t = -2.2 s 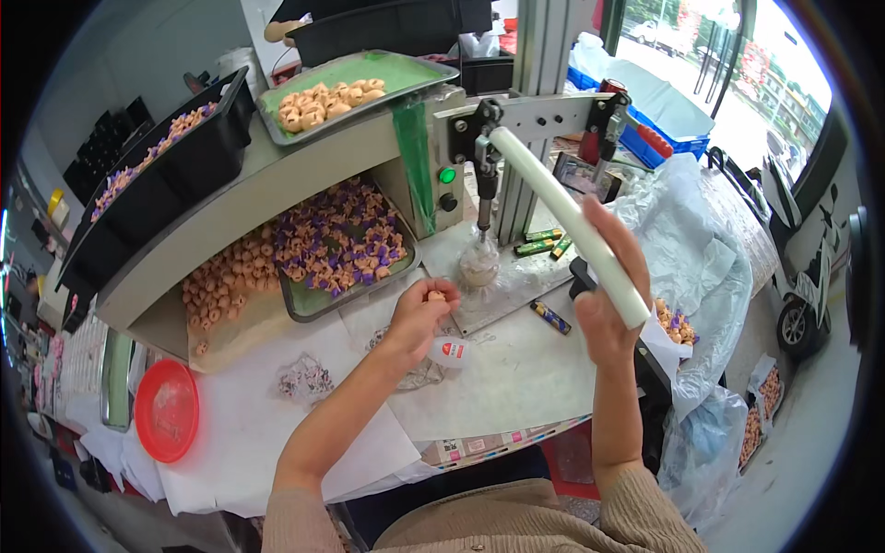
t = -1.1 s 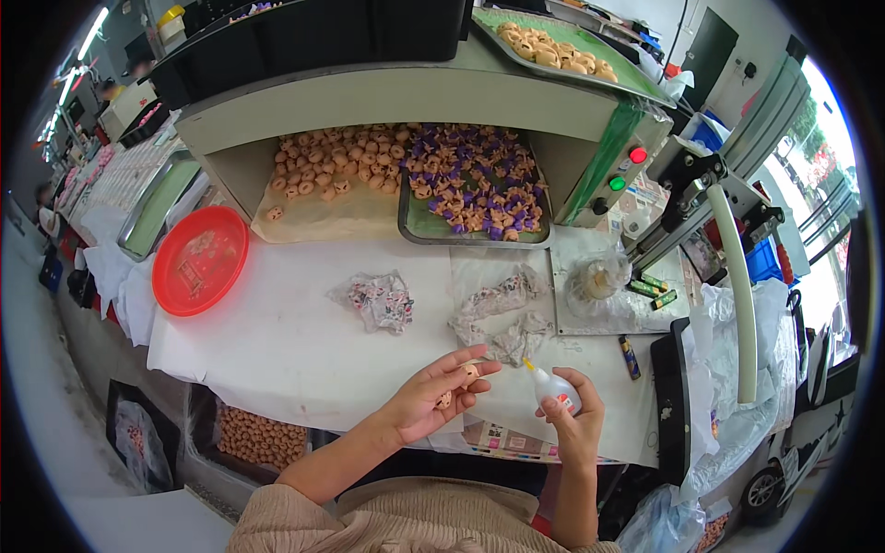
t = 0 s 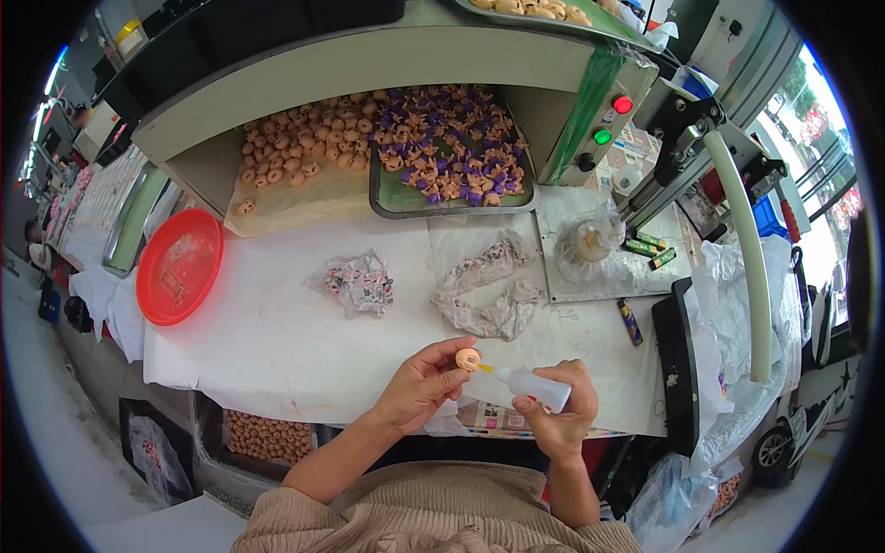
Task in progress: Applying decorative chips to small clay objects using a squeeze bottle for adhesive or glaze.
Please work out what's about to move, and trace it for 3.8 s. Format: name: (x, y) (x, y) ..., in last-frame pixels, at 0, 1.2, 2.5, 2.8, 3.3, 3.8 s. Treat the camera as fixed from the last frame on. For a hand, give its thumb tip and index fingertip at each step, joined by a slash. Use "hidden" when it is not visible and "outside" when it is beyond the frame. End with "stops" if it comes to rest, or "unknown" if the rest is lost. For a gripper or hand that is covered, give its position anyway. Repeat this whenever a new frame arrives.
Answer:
white squeeze bottle with yellow nozzle: (535, 387) (524, 397) (464, 269) (467, 275) (472, 285) (476, 294)
small peach doll head: (467, 359) (452, 362) (309, 285) (283, 288) (259, 288) (332, 311)
small peach doll head: hidden hidden (287, 312) (264, 314) (242, 317) hidden
purple and peach doll body: hidden hidden hidden hidden (289, 209) (330, 303)
left hand: (464, 376)/(470, 342) (450, 379)/(457, 345) (297, 288)/(315, 269) (272, 291)/(289, 273) (249, 292)/(264, 274) (321, 310)/(342, 298)
right hand: (508, 401)/(539, 378) (496, 401)/(525, 384) (380, 242)/(384, 231) (325, 174)/(313, 171) (291, 219)/(285, 208) (342, 319)/(328, 304)

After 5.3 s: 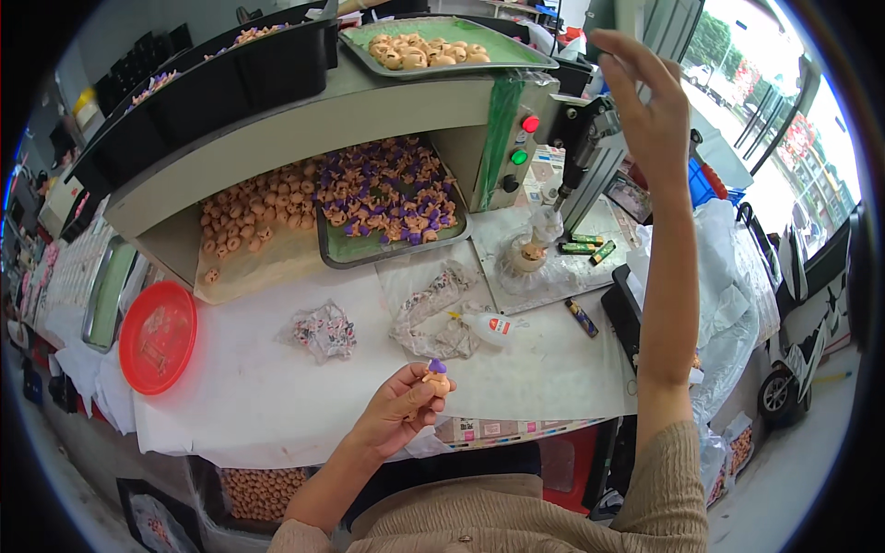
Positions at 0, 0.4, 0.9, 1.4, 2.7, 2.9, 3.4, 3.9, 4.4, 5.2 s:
press lever with long white handle: (560, 57) (560, 57) (560, 57) (560, 57) (560, 57) (560, 57) (560, 57) (560, 57) (560, 57) (664, 219)
small peach doll head: (437, 384) (394, 388) (384, 378) (413, 367) (415, 368) (410, 368) (470, 323) (527, 243) (531, 246) (525, 238)
purple and peach doll body: (437, 368) (391, 370) (440, 362) (499, 357) (501, 363) (492, 363) (545, 306) (561, 234) (571, 244) hidden
small peach and purple doll figure: (532, 252) (532, 252) (658, 304) (685, 335) (684, 288) (684, 288) (684, 288) (684, 288) hidden hidden
left hand: (428, 385)/(433, 373) (391, 389)/(395, 375) (447, 378)/(449, 358) (501, 374)/(503, 355) (504, 379)/(506, 361) (495, 379)/(497, 362) (550, 322)/(549, 309) (579, 242)/(565, 237) (577, 258)/(569, 242) (509, 285)/(513, 265)
right hand: (607, 62)/(600, 38) (582, 241)/(588, 230) (683, 284)/(689, 273) (700, 343)/(696, 336) (695, 320)/(686, 314) (688, 314)/(687, 300) (699, 301)/(692, 292) (694, 348)/(694, 335) (695, 124)/(714, 90) (717, 303)/(718, 256)

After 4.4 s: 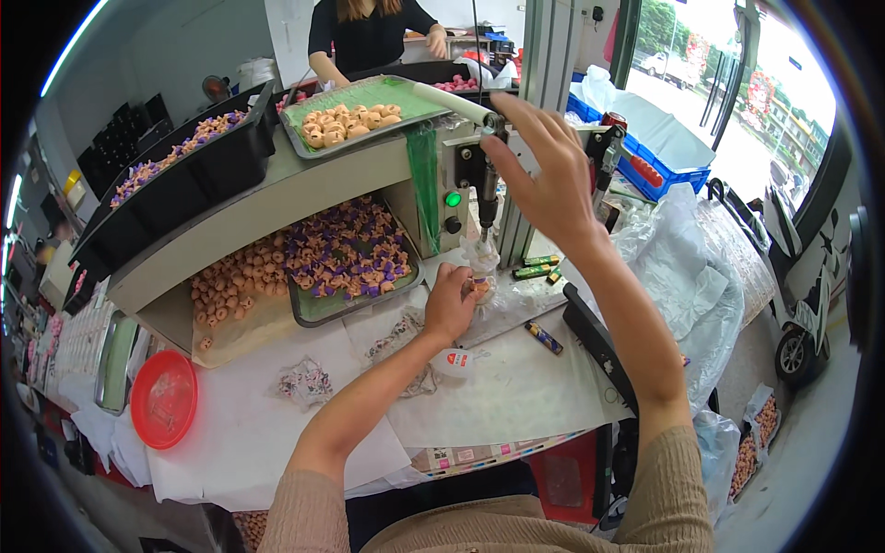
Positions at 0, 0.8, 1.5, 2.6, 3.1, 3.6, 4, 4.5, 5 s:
white squeeze bottle with yellow nozzle: (451, 361) (451, 361) (449, 365) (469, 412) (474, 414) (477, 412) (477, 411) (460, 374) hidden
press lever with long white handle: (451, 101) (558, 235) (557, 220) stops
small peach doll head: hidden hidden (339, 412) (348, 407) (349, 406) (350, 406) (349, 405) (339, 407) (304, 410)
left hand: (480, 294)/(467, 281) (401, 330)/(407, 312) (327, 411)/(343, 397) (335, 408)/(353, 397) (339, 408)/(351, 395) (342, 409)/(354, 395) (340, 408)/(352, 394) (325, 405)/(344, 399) (289, 408)/(310, 401)
right hand: (493, 141)/(504, 97) (519, 312)/(520, 264) (392, 389)/(394, 362) (370, 424)/(384, 405) (375, 424)/(389, 404) (379, 421)/(391, 403) (380, 421)/(391, 403) (380, 385)/(391, 369) (330, 336)/(325, 322)

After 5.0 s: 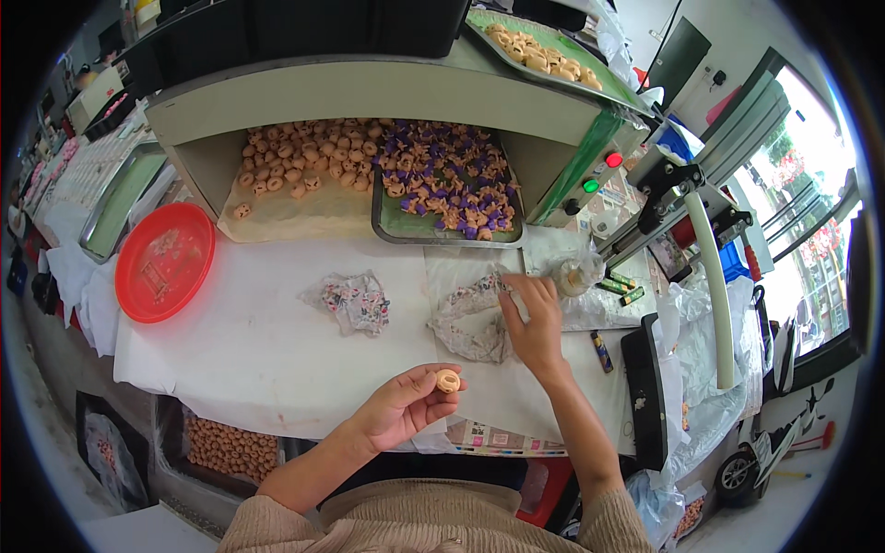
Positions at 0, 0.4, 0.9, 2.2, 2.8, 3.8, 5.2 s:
small peach doll head: (447, 380) (423, 382) (422, 367) (486, 378) (453, 369) (475, 381) (603, 297)
purple and peach doll body: hidden hidden (456, 266) (510, 363) (490, 355) (533, 376) (639, 298)
left hand: (428, 372)/(454, 369) (392, 378)/(422, 371) (397, 370)/(418, 354) (485, 374)/(499, 362) (487, 375)/(492, 362) (531, 391)/(536, 375) (638, 309)/(637, 294)
right hand: (508, 296)/(512, 278) (448, 215)/(434, 209) (456, 274)/(451, 268) (606, 319)/(599, 309) (741, 232)/(745, 218) (622, 382)/(627, 366) (732, 385)/(738, 363)

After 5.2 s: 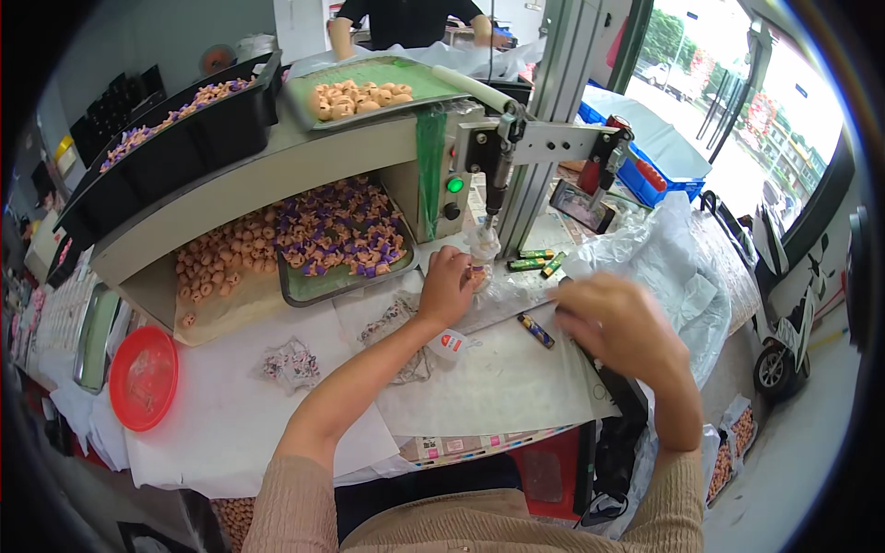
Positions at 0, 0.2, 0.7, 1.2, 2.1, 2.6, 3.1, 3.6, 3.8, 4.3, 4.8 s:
white squeeze bottle with yellow nozzle: (445, 344) (445, 344) (445, 344) (445, 344) (445, 344) (445, 344) (445, 344) (448, 337) (448, 340) (471, 387) (466, 402)
press lever with long white handle: (470, 86) (470, 86) (599, 201) (578, 217) stops
handful of peach doll heads: hidden hidden hidden hidden (177, 289) (191, 291) (247, 340) (313, 387) (314, 394) (321, 396) (331, 397)
left hand: (478, 279)/(466, 265) (477, 282)/(471, 264) (464, 283)/(452, 256) (221, 287)/(187, 270) (191, 286)/(178, 276) (202, 290)/(190, 284) (227, 308)/(247, 318) (307, 362)/(319, 355) (313, 372)/(322, 360) (321, 381)/(331, 368) (330, 379)/(343, 370)
right hand: (567, 322)/(560, 293) (520, 137)/(533, 92) (610, 203)/(574, 197) (530, 354)/(524, 334) (436, 400)/(438, 387) (461, 410)/(460, 402) (451, 393)/(447, 388) (423, 350)/(424, 326) (413, 354)/(417, 329) (385, 395)/(398, 373) (380, 402)/(398, 379)

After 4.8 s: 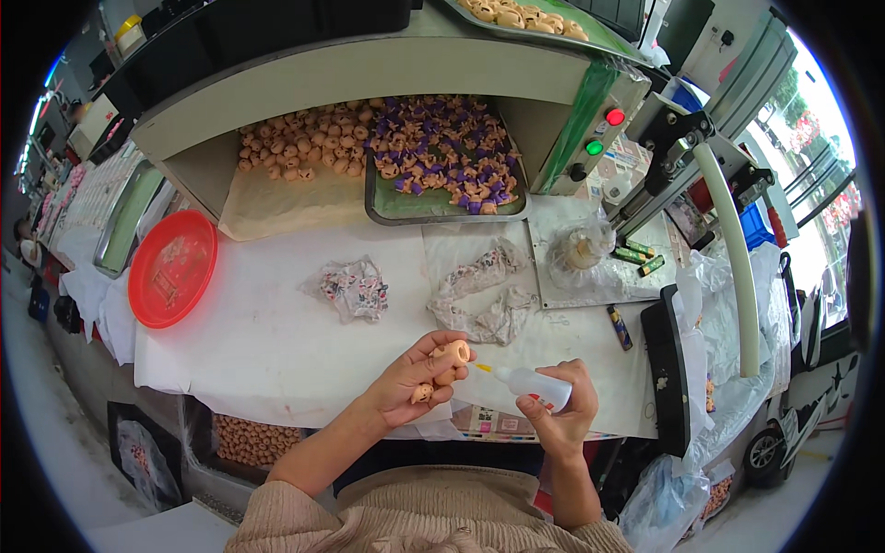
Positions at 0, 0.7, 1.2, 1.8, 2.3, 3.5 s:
handful of peach doll heads: (438, 372) (448, 378) (452, 379) (454, 377) stops
left hand: (446, 351)/(462, 340) (453, 353)/(475, 344) (458, 356)/(479, 347) (462, 356)/(481, 345) stops
right hand: (514, 400)/(540, 376) (513, 401)/(541, 375) (520, 391)/(544, 371) (524, 392)/(551, 372) (526, 403)/(552, 381) (534, 391)/(558, 372)

